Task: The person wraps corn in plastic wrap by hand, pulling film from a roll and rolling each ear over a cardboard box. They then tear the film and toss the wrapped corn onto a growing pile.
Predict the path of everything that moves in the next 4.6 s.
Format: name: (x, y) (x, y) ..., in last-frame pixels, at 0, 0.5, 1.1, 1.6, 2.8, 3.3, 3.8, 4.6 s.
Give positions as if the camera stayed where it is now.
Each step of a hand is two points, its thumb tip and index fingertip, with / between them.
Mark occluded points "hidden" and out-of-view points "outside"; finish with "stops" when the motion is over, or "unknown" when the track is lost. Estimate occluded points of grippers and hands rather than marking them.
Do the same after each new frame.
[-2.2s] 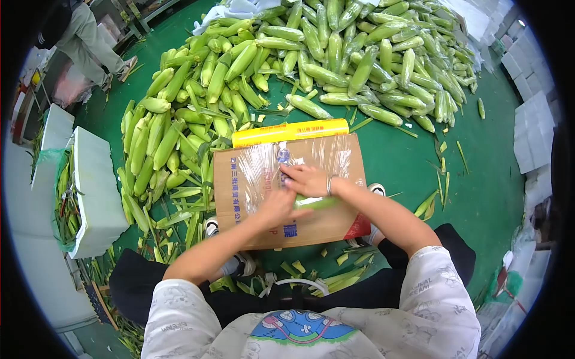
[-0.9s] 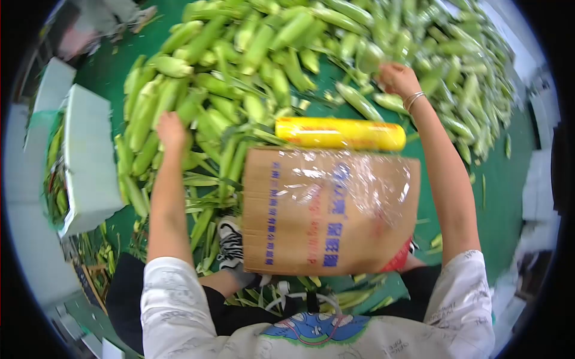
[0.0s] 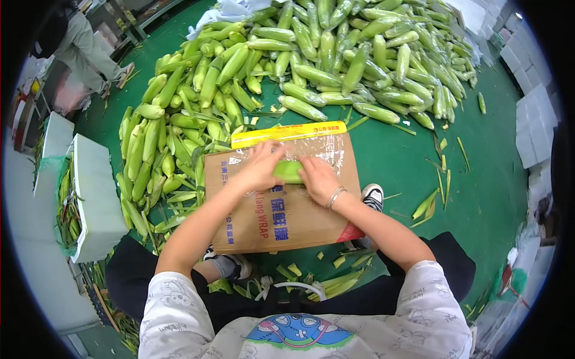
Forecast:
green ear of corn: (289, 171) (279, 185) (299, 171) (307, 270) (327, 65) hidden hidden hidden
green ear of corn: hidden hidden hidden hidden (179, 151) (292, 151) (273, 157) (290, 185)
left hand: (281, 180)/(287, 147) (227, 194)/(227, 199) (287, 182)/(283, 154) (294, 259)/(297, 285) (174, 145)/(178, 149) (258, 160)/(274, 137) (253, 176)/(238, 155) (276, 183)/(271, 168)
right hand: (305, 169)/(301, 159) (293, 201)/(291, 172) (291, 142)/(293, 137) (273, 190)/(272, 164) (320, 87)/(324, 75) (335, 187)/(327, 178) (286, 160)/(289, 135) (293, 144)/(299, 134)

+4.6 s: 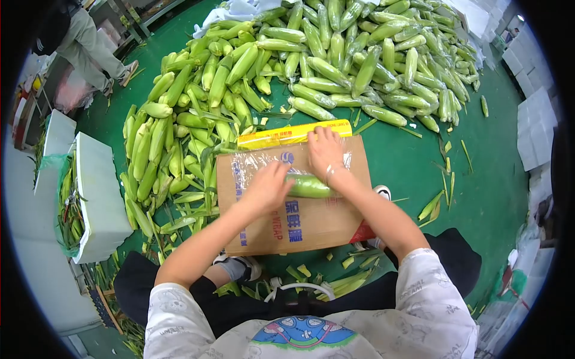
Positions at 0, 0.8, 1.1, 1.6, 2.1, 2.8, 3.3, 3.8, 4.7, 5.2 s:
green ear of corn: (305, 187) (308, 312) (267, 221) (288, 97) (284, 94) (278, 90) stops
green ear of corn: hidden hidden hidden (185, 160) (183, 168) (313, 174) (285, 169) (295, 213) (300, 300) (213, 173)
left hand: (293, 185)/(288, 170) (302, 310)/(290, 325) (222, 234)/(225, 231) (183, 157)/(180, 159) (184, 172)/(188, 172) (300, 186)/(313, 162) (247, 195)/(239, 190) (295, 202)/(291, 199) (298, 288)/(302, 308) (208, 164)/(201, 157)
right hand: (309, 146)/(315, 136) (293, 218)/(288, 209) (280, 193)/(276, 200) (260, 93)/(267, 98) (329, 168)/(319, 152) (350, 167)/(344, 163) (301, 185)/(304, 159) (306, 193)/(315, 179) (289, 217)/(283, 199) (242, 165)/(234, 170)

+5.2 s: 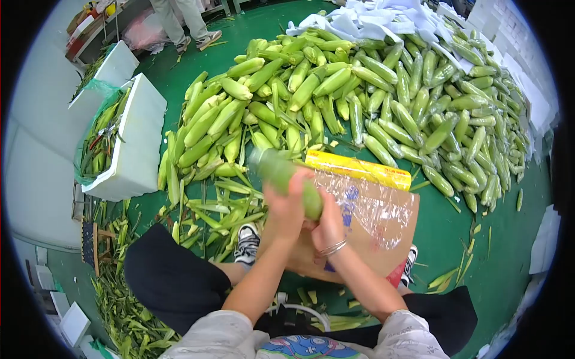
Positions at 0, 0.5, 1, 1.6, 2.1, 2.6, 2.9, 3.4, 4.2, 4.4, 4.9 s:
green ear of corn: (289, 182) (399, 95) stops
green ear of corn: (262, 143) (260, 143) (340, 148) (357, 204) (331, 246) (351, 218) (331, 271) (311, 240) (386, 85) (366, 153) (366, 153)
green ear of corn: hidden hidden hidden hidden hidden hidden hidden hidden (294, 143) (292, 143) (385, 206)
left hand: (299, 175)/(292, 164) (272, 144)/(259, 153) (332, 164)/(332, 143) (355, 221)/(351, 201) (349, 232)/(342, 230) (354, 233)/(358, 205) (349, 280)/(338, 286) (323, 257)/(310, 245) (302, 139)/(292, 134) (300, 134)/(295, 136) (365, 211)/(383, 190)
right hand: (325, 187)/(312, 188) (380, 146)/(381, 132) (385, 245)/(388, 234) (373, 216)/(388, 200) (341, 267)/(356, 248) (352, 191)/(350, 190) (341, 238)/(343, 215) (356, 228)/(346, 229) (379, 157)/(378, 153) (388, 224)/(388, 217) (396, 252)/(395, 244)

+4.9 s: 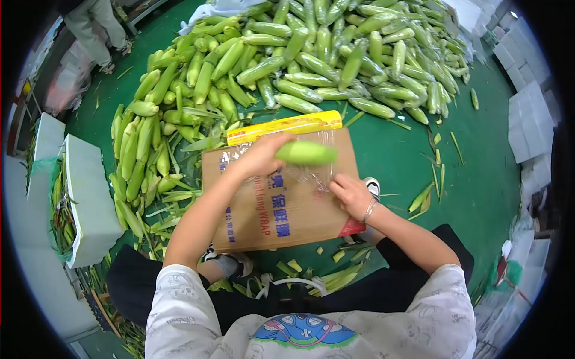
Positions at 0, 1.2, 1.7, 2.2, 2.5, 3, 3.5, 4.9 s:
green ear of corn: (304, 153) (285, 182) (300, 201) (297, 171) (312, 229) (261, 224) (284, 72) (264, 70)
left hand: (285, 165)/(294, 138) (280, 178)/(280, 171) (280, 217)/(284, 191) (285, 185)/(278, 156) (307, 225)/(293, 233) (213, 228)/(221, 235) (147, 157)/(142, 158) (308, 175)/(309, 158)
right hand: (339, 193)/(332, 185) (282, 188)/(285, 169) (332, 173)/(329, 170) (278, 149)/(276, 145) (277, 196)/(271, 179) (265, 202)/(263, 211) (266, 86)/(272, 88) (310, 158)/(310, 148)

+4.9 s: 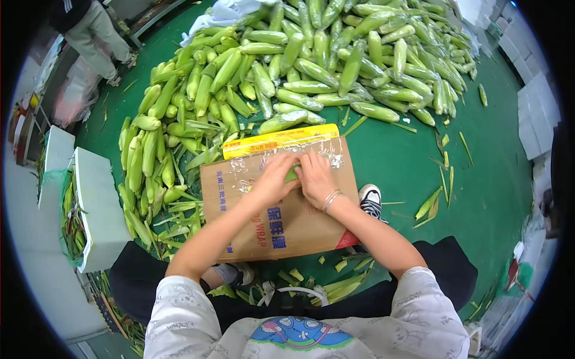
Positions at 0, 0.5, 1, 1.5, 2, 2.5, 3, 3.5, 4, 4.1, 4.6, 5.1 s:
green ear of corn: (291, 172) (278, 193) (291, 201) (307, 231) (261, 243) (233, 147) (261, 118) (286, 94) stops
green ear of corn: hidden hidden hidden hidden hidden (162, 152) (189, 147) (259, 151) (271, 180) (273, 180) (280, 181) (275, 236)
left hand: (300, 189)/(301, 171) (229, 205)/(222, 211) (277, 200)/(273, 179) (303, 245)/(286, 236) (229, 268)/(231, 263) (191, 156)/(193, 154) (194, 147)/(187, 157) (242, 171)/(242, 144) (266, 187)/(253, 162) (258, 211)/(247, 196) (251, 213)/(243, 205) (281, 211)/(273, 212)
right hand: (302, 171)/(302, 161) (284, 217)/(285, 191) (294, 175)/(300, 163) (276, 211)/(271, 185) (259, 220)/(257, 221) (209, 160)/(214, 172) (279, 153)/(278, 140) (328, 204)/(322, 197) (289, 182)/(285, 167) (283, 188)/(287, 165) (292, 183)/(295, 166) (280, 247)/(283, 220)

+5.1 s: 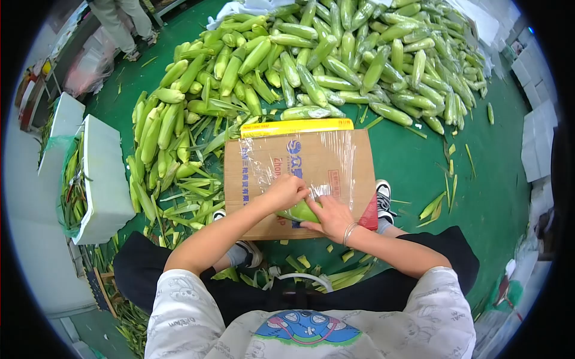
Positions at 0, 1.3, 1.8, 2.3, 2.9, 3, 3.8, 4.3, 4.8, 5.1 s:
green ear of corn: (301, 211) (245, 205) (309, 53) (298, 52) (287, 51) stops
green ear of corn: hidden hidden (174, 152) (188, 131) (310, 160) (313, 174) (309, 170) (291, 156) (291, 174) (297, 168)
left hand: (307, 189)/(298, 190) (187, 194)/(196, 184) (185, 145)/(176, 151) (200, 153)/(199, 142) (285, 169)/(293, 143) (288, 178)/(302, 155) (287, 182)/(292, 155) (280, 172)/(263, 157) (244, 170)/(234, 177) (256, 202)/(242, 201)
right hand: (303, 224)/(309, 197) (272, 183)/(267, 192) (301, 74)/(305, 75) (350, 175)/(351, 158) (361, 153)/(363, 153) (339, 140)/(341, 139) (350, 192)/(345, 186) (294, 169)/(301, 143) (303, 184)/(307, 162) (309, 180)/(315, 158)

